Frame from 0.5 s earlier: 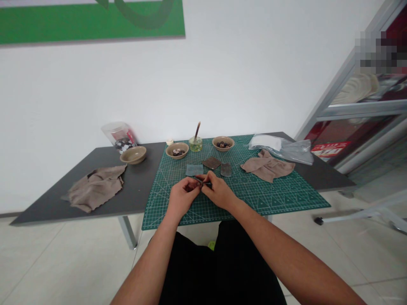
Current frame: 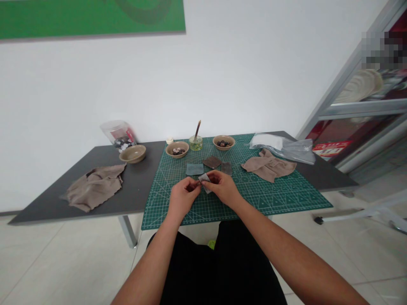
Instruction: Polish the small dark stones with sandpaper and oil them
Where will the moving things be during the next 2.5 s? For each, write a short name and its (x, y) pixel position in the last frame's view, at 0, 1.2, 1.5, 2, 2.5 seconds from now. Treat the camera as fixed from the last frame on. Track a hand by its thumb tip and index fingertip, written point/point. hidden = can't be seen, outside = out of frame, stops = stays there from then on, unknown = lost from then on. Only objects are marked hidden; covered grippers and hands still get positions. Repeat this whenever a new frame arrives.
small gray sandpaper piece: (205, 182) (200, 181) (200, 183) (211, 175) (204, 183)
left hand: (200, 186)/(199, 189) (200, 185)/(197, 188) (199, 185)/(196, 189) (198, 183)/(197, 178) (199, 187)/(201, 187)
right hand: (203, 183)/(203, 178) (203, 186)/(195, 180) (203, 187)/(195, 180) (210, 176)/(210, 174) (202, 183)/(204, 182)

